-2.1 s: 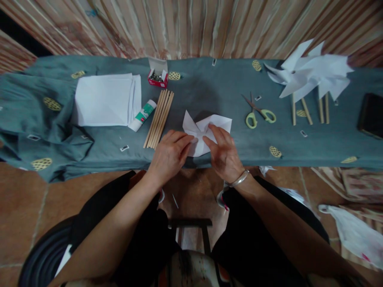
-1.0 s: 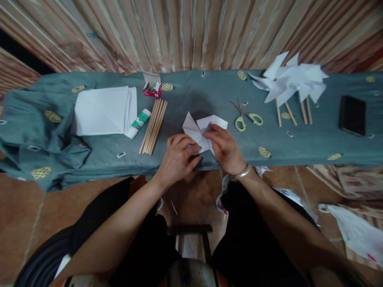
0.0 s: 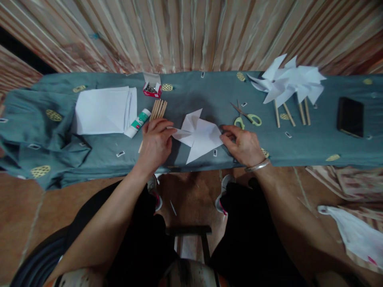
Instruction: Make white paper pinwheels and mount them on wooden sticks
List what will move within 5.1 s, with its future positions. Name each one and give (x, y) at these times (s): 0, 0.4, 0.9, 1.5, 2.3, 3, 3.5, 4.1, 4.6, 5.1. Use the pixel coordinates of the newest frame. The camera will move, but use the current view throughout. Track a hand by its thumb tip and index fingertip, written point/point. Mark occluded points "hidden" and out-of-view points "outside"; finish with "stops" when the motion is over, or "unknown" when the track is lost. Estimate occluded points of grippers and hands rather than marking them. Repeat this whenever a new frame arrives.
left hand: (171, 136)/(181, 133) (199, 161)/(198, 156) (195, 158)/(194, 157) (191, 156)/(193, 155) (195, 160)/(197, 159) (198, 160)/(200, 159) stops
right hand: (222, 136)/(220, 128) (216, 141)/(215, 137) (219, 141)/(216, 134) (216, 144)/(213, 133) (199, 142)/(197, 143) (197, 140)/(195, 141) (200, 144)/(196, 140) (200, 146)/(195, 145) stops

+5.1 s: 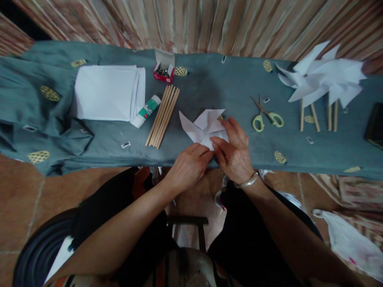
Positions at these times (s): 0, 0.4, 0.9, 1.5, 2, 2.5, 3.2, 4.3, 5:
left hand: (210, 159)/(212, 157) (210, 159)/(212, 159) (211, 159)/(211, 160) (210, 157)/(212, 154) (183, 119)/(189, 116) (180, 122)/(188, 118) (188, 118)/(194, 113) (185, 124)/(191, 119) (188, 126)/(194, 120)
right hand: (215, 146)/(208, 142) (213, 146)/(203, 138) (215, 147)/(203, 134) (212, 145)/(203, 135) (213, 143)/(202, 136) (213, 144)/(201, 136) (215, 141)/(204, 132) (216, 143)/(201, 133) (221, 142)/(204, 130)

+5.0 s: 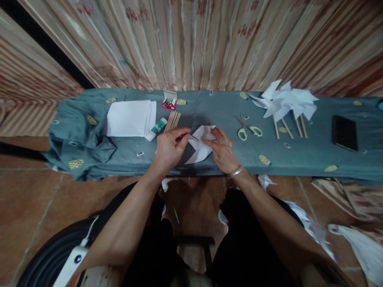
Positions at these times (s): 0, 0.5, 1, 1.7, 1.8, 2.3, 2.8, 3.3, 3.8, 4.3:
left hand: (188, 135)/(192, 132) (186, 139)/(191, 137) (189, 143)/(192, 142) (188, 143)/(192, 141) (189, 142)/(192, 140) (188, 143)/(192, 141) (188, 143)/(192, 141) (185, 147)/(187, 142) (185, 148)/(172, 133) (199, 142)/(194, 142)
right hand: (215, 149)/(201, 141) (222, 141)/(215, 129) (214, 149)/(203, 142) (215, 151)/(202, 144) (216, 150)/(202, 142) (213, 151)/(199, 144) (213, 151)/(200, 143) (216, 142)/(217, 128) (215, 140)/(215, 126) (218, 134)/(219, 123)

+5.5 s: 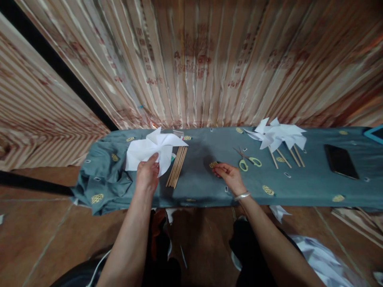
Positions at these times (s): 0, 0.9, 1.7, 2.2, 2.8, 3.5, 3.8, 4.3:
white paper pinwheel: (159, 148) (136, 150) (139, 150) (139, 149) (139, 149) (140, 150) (140, 149) (151, 150)
left hand: (160, 154)/(158, 154) (139, 154)/(135, 154) (142, 155)/(139, 155) (142, 154)/(141, 157) (142, 154)/(142, 159) (143, 155)/(142, 159) (144, 155)/(141, 162) (155, 156)/(153, 157)
right hand: (214, 167)/(214, 168) (184, 145)/(180, 145) unknown

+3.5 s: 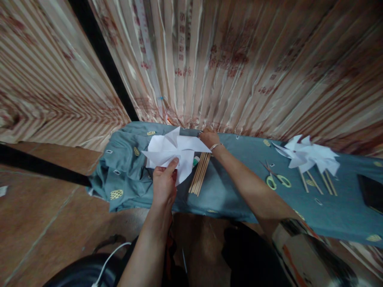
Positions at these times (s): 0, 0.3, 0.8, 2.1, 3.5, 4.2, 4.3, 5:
white paper pinwheel: (177, 150) (177, 150) (189, 152) (230, 160) (245, 174) (244, 175) stops
small metal thumbtack: hidden hidden (232, 158) hidden (248, 177) (247, 176) stops
left hand: (183, 158)/(176, 160) (182, 158)/(174, 164) (195, 161)/(187, 160) (233, 167)/(224, 161) (252, 182)/(244, 173) (252, 182)/(243, 174) stops
right hand: (199, 138)/(200, 139) (203, 137)/(200, 139) (234, 162)/(229, 163) (238, 176)/(236, 176) (251, 179)/(249, 179) (250, 178)/(249, 179) (250, 179)/(248, 179) (247, 179)/(247, 179)

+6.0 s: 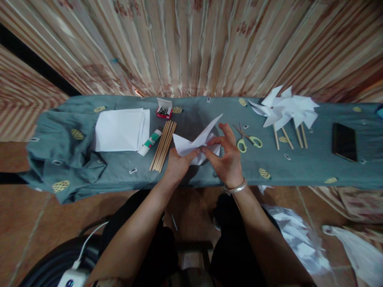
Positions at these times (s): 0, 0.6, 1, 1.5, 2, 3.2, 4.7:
right hand: (204, 149)/(207, 147) (203, 149)/(216, 129) (202, 151)/(210, 132) (200, 152)/(207, 135) (198, 152)/(207, 137) (198, 151)/(206, 142) (199, 152)/(204, 145)

